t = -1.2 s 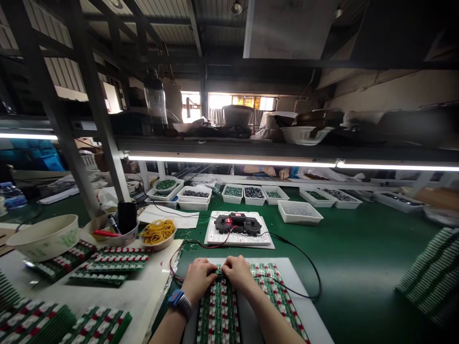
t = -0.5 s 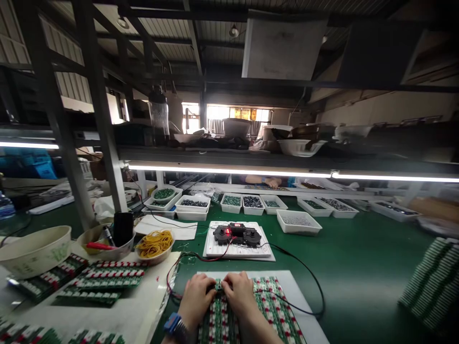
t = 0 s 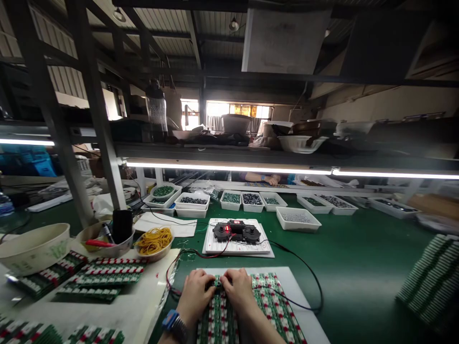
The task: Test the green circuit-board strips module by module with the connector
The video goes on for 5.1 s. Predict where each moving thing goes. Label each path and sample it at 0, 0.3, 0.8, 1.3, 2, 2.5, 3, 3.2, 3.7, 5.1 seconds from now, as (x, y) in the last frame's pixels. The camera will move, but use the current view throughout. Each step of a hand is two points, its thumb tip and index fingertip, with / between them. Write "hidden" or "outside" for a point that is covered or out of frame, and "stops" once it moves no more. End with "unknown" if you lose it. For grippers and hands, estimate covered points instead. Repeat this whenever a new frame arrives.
test connector with red and black wires: (212, 284) (213, 284) (213, 286) (212, 292) (212, 291) (211, 292) (213, 291) (214, 290) (213, 295) (212, 300)
black test cable with plug: (222, 282) (223, 283) (223, 283) (223, 288) (221, 288) (223, 292) (225, 289) (224, 288) (225, 290) (223, 298)
left hand: (211, 286)/(215, 281) (212, 286)/(217, 280) (213, 288)/(217, 283) (212, 295)/(217, 291) (210, 297)/(216, 292) (211, 295)/(215, 289) (213, 293)/(217, 287) (213, 293)/(217, 288) (214, 296)/(218, 289) (211, 305)/(216, 299)
right hand: (224, 275)/(222, 284) (224, 275)/(222, 283) (224, 279)/(221, 284) (225, 286)/(223, 292) (221, 283)/(221, 289) (225, 289)/(221, 292) (226, 283)/(223, 292) (225, 284)/(223, 292) (225, 287)/(223, 292) (223, 292)/(224, 302)

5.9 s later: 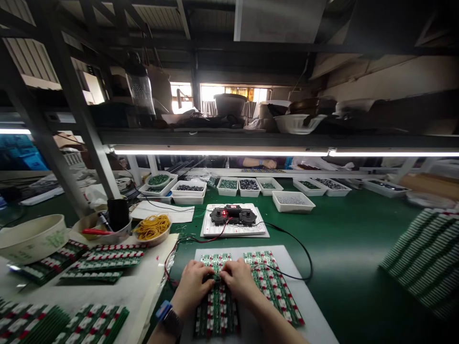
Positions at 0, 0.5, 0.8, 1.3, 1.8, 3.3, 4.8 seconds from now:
test connector with red and black wires: (211, 276) (211, 280) (212, 285) (211, 286) (212, 285) (211, 291) (210, 294)
black test cable with plug: (222, 273) (222, 276) (222, 282) (219, 281) (219, 282) (223, 286) (220, 291)
left hand: (212, 280)/(215, 275) (213, 284)/(216, 278) (211, 292)/(215, 287) (209, 291)/(214, 286) (208, 290)/(213, 286) (213, 294)/(217, 287) (209, 302)/(214, 298)
right hand: (223, 271)/(221, 277) (223, 276)/(221, 280) (223, 285)/(221, 287) (220, 279)/(222, 285) (220, 283)/(221, 284) (223, 284)/(221, 290) (221, 294)/(222, 297)

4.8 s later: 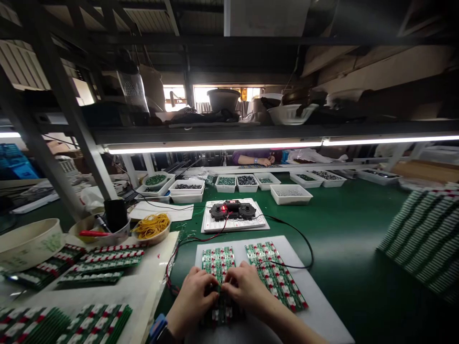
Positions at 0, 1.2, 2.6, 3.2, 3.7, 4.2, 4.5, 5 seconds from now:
test connector with red and black wires: (214, 289) (215, 289) (217, 299) (218, 299) (217, 304) (218, 310) stops
black test cable with plug: (224, 285) (224, 284) (226, 293) (227, 293) (227, 299) (227, 306) stops
left hand: (213, 296)/(218, 292) (214, 295)/(218, 292) (213, 305)/(218, 301) (214, 305)/(217, 302) (215, 314)/(218, 311) (215, 316)/(218, 316) (214, 318)/(217, 313) (216, 320)/(221, 309)
right hand: (225, 287)/(225, 291) (227, 285)/(225, 288) (227, 295)/(227, 296) (228, 300)/(227, 298) (229, 308)/(226, 304) (230, 315)/(228, 312) (226, 310)/(225, 310) (226, 321)/(225, 309)

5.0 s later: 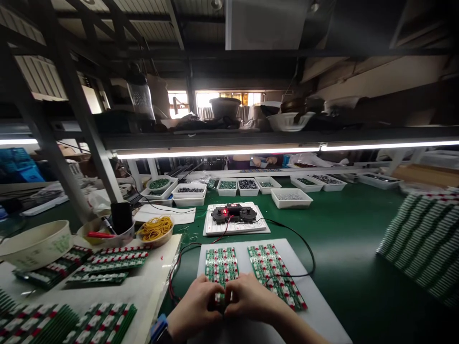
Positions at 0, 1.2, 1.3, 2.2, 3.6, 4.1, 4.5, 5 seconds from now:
test connector with red and black wires: (219, 306) (222, 306) (223, 307) (208, 309) stops
black test cable with plug: (227, 304) (229, 302) (230, 303) (217, 305) (216, 302) (217, 309) stops
left hand: (218, 318)/(223, 307) (214, 312)/(226, 310) (214, 311)/(225, 308) (203, 318)/(213, 304) (202, 318)/(212, 310) (198, 325)/(213, 311) (198, 325)/(212, 315) (200, 323)/(215, 309)
right hand: (227, 318)/(226, 307) (233, 307)/(227, 307) (233, 306)/(227, 307) (217, 307)/(215, 309) (207, 304)/(214, 304) (217, 318)/(218, 310) (217, 312)/(215, 311) (218, 308)/(216, 311)

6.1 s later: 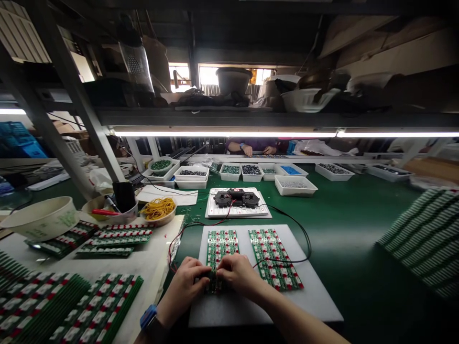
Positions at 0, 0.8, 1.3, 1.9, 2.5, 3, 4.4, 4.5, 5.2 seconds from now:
test connector with red and black wires: (209, 275) (208, 276) (209, 275) (209, 275) (209, 272) (208, 267) stops
black test cable with plug: (218, 271) (216, 269) (217, 273) (218, 272) (218, 269) (218, 264) (217, 265) (217, 265) (218, 260)
left hand: (208, 277)/(214, 270) (207, 279)/(215, 272) (207, 278)/(213, 272) (206, 280)/(212, 274) (207, 274)/(212, 268) (208, 269)/(213, 264) (208, 270)/(212, 264) (208, 270)/(212, 264) (208, 266)/(212, 260)
right hand: (219, 272)/(217, 275) (213, 267)/(216, 269) (219, 274)/(217, 274) (219, 273)/(217, 276) (219, 269)/(216, 272) (220, 265)/(217, 266) (218, 265)/(217, 267) (218, 265)/(217, 267) (219, 260)/(218, 265)

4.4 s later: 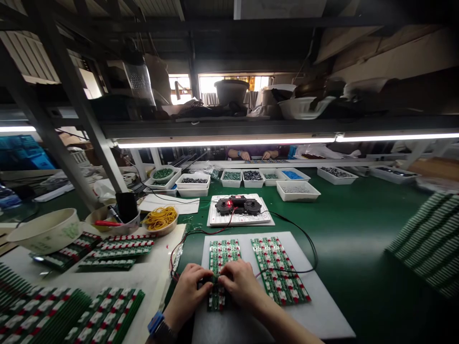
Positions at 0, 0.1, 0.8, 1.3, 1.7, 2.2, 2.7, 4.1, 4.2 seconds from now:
test connector with red and black wires: (211, 279) (211, 279) (211, 276) (211, 270) (210, 269) (211, 270) (210, 270) (212, 270) (210, 265)
black test cable with plug: (219, 277) (220, 277) (220, 272) (220, 266) (221, 265) (219, 265) (219, 265) (221, 266) (221, 261)
left hand: (210, 283)/(214, 276) (211, 283)/(214, 276) (210, 279)/(214, 272) (211, 274)/(215, 268) (211, 271)/(216, 267) (210, 273)/(215, 268) (211, 273)/(216, 268) (210, 272)/(214, 265) (211, 266)/(214, 260)
right hand: (221, 277)/(219, 279) (221, 277)/(220, 279) (221, 271)/(220, 277) (222, 266)/(220, 269) (222, 264)/(220, 269) (221, 263)/(220, 267) (215, 263)/(219, 266) (222, 266)/(219, 268) (221, 262)/(218, 265)

